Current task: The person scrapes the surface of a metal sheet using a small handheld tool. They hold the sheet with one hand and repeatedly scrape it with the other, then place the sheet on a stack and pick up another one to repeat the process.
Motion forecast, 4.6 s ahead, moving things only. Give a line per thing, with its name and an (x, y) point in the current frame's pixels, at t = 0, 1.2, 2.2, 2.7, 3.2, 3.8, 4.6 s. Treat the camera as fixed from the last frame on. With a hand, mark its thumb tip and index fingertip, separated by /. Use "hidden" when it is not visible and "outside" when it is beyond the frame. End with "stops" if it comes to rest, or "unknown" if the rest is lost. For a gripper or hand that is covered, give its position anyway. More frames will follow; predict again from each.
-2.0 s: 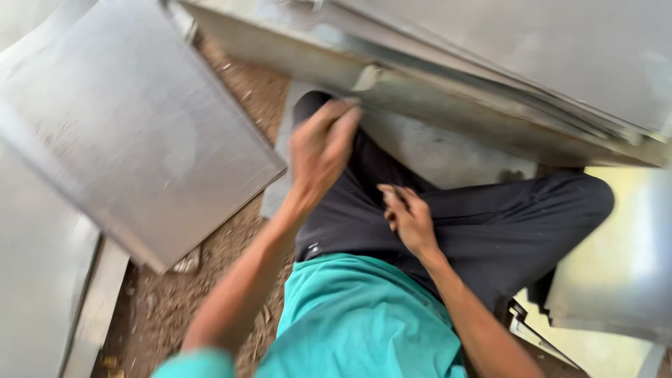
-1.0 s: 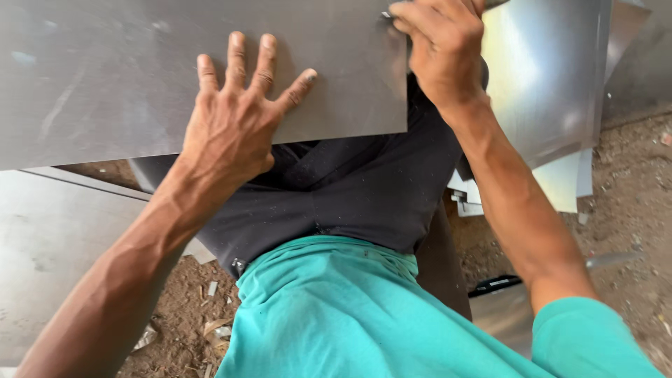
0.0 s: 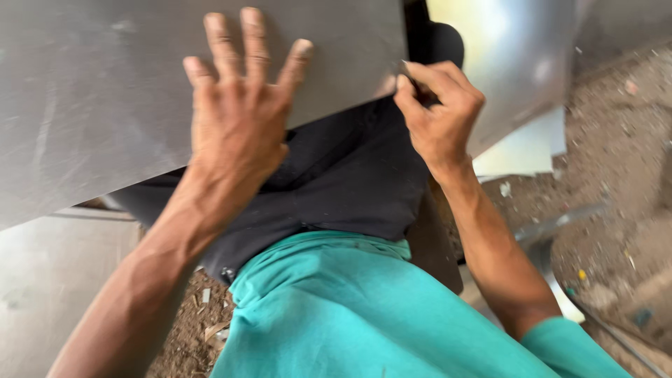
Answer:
small dark scraper blade: (404, 71) (375, 61) (432, 88) (299, 29) (289, 68) (277, 108) hidden
gray rectangular metal sheet: (178, 63) (125, 55) (167, 62) (126, 81) (132, 67) (147, 67) (137, 65)
left hand: (267, 124)/(298, 49) (186, 120)/(242, 55) (133, 174)/(192, 92) (183, 159)/(217, 99) (195, 150)/(230, 85) (224, 155)/(250, 75) (194, 140)/(238, 72)
right hand: (390, 82)/(395, 69) (397, 81)/(399, 69) (429, 87)/(415, 77) (308, 1)/(297, 6) (319, 147)/(315, 150) (304, 109)/(307, 104) (321, 119)/(323, 109)

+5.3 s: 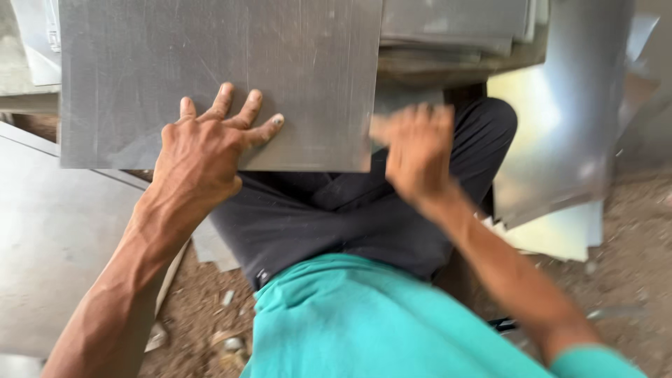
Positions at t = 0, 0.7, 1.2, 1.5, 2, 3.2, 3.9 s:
small dark scraper blade: hidden (424, 182) (471, 196) (468, 179) (471, 155) hidden (368, 135)
gray rectangular metal sheet: (220, 63) outside outside (239, 52) (224, 58) (233, 100) (276, 101)
left hand: (221, 159)/(280, 115) (284, 195)/(295, 176) (293, 183)/(279, 162) (280, 154)/(283, 141) (278, 158)/(255, 84) (279, 155)/(325, 111) (318, 151)/(362, 95)
right hand: (389, 109)/(369, 106) (430, 184)/(431, 174) (477, 191)/(475, 183) (477, 174)/(474, 164) (477, 149)/(468, 138) (398, 75)/(403, 82) (377, 142)/(384, 136)

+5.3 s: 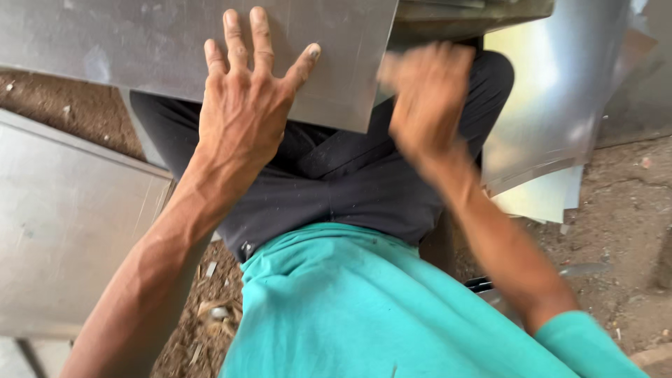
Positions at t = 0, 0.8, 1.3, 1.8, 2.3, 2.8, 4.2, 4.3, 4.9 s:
small dark scraper blade: hidden (459, 85) (435, 85) (410, 85) (401, 92) (450, 116) hidden hidden (373, 97)
gray rectangular metal sheet: (189, 42) (212, 30) (193, 58) (226, 65) (224, 71) (224, 67) (175, 62) (172, 59) (211, 33)
left hand: (269, 100)/(309, 54) (253, 151)/(262, 54) (232, 145)/(264, 90) (280, 138)/(315, 64) (272, 131)/(311, 70) (278, 148)/(314, 70) (227, 114)/(262, 66) (226, 114)/(262, 65) (167, 115)/(185, 125)
right hand: (391, 57)/(378, 56) (474, 82)/(459, 63) (351, 65)/(358, 77) (409, 86)/(412, 72) (381, 93)/(383, 83) (458, 118)/(443, 106) unknown

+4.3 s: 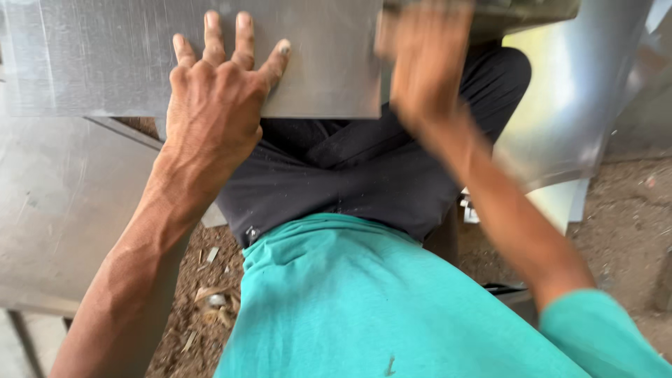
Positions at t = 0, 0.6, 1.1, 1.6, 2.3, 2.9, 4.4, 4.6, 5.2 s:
small dark scraper blade: hidden (393, 87) (159, 130) (344, 212) (388, 211) (478, 186) (457, 168) (457, 168) (453, 151)
gray rectangular metal sheet: (189, 42) (220, 27) (18, 160) (40, 181) stops
left hand: (244, 93)/(285, 46) (186, 87)/(203, 99) (78, 231)/(93, 226) (258, 329)/(264, 336) (270, 329)/(272, 325) (398, 222)/(406, 216) (375, 311)/(382, 296) (374, 313)/(382, 297) (405, 66)/outside
right hand: (383, 75)/(374, 76) (372, 97)/(390, 104) (116, 148)/(163, 151) (319, 226)/(319, 203) (376, 232)/(370, 216) (458, 185)/(447, 195) (446, 158)/(428, 170) (443, 159)/(427, 171) (459, 146)/(443, 137)

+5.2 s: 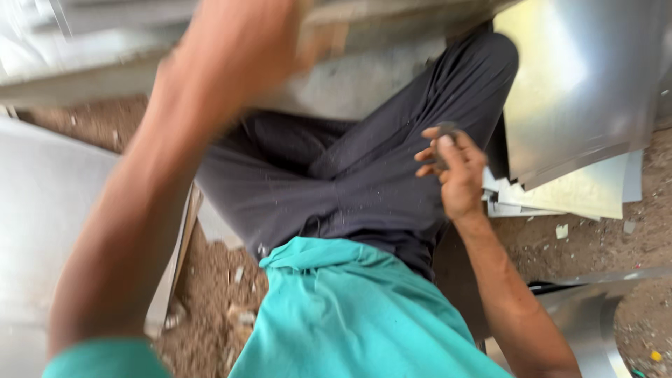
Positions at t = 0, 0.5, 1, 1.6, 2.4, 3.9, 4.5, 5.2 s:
small dark scraper blade: (443, 145) (482, 121) (426, 10) (464, 48) (509, 93) hidden (425, 75) (418, 86)
gray rectangular metal sheet: hidden outside (230, 39) (247, 52) (256, 55) (202, 57) (235, 72) (216, 94)
left hand: (338, 76)/(334, 10) (298, 49)/outside (297, 117)/(352, 58) (316, 118)/(367, 43) (322, 117)/(369, 48) (287, 97)/(328, 54) (290, 145)/(306, 62) (264, 163)/(293, 100)
right hand: (447, 139)/(430, 132) (472, 126)/(479, 109) (442, 15)/(428, 19) (422, 156)/(419, 159) (520, 79)/(509, 73) unknown

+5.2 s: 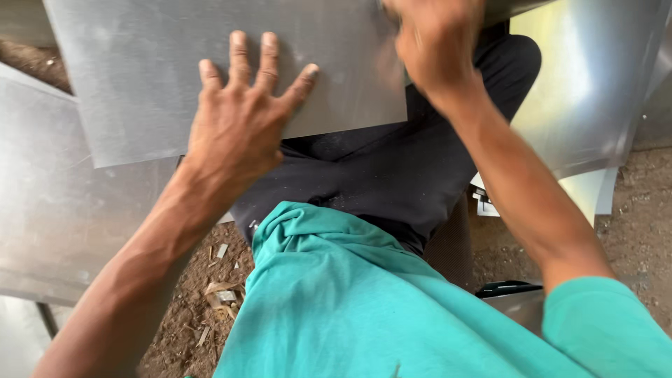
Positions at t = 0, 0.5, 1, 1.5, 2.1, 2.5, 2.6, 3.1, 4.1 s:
small dark scraper blade: (441, 73) (434, 81) (439, 88) (444, 97) (368, 7) (428, 46) (442, 56) (507, 99) (461, 86)
gray rectangular metal sheet: (226, 53) (255, 46) (248, 44) (251, 54) (186, 48) (185, 53) (182, 54) (195, 9) (239, 36)
left hand: (269, 135)/(309, 71) (309, 117)/(351, 41) (306, 108)/(348, 46) (308, 113)/(347, 53) (247, 99)/(289, 48) (251, 102)/(289, 56) (251, 107)/(288, 61) (262, 105)/(280, 20) (312, 101)/(367, 37)
right hand: (406, 32)/(385, 19) (434, 93)/(436, 86) (451, 48)/(450, 66) (413, 93)/(415, 84) (378, 20)/(373, 10) (395, 46)/(380, 40) (387, 79)/(375, 69) (507, 87)/(488, 77) (454, 104)/(459, 97)

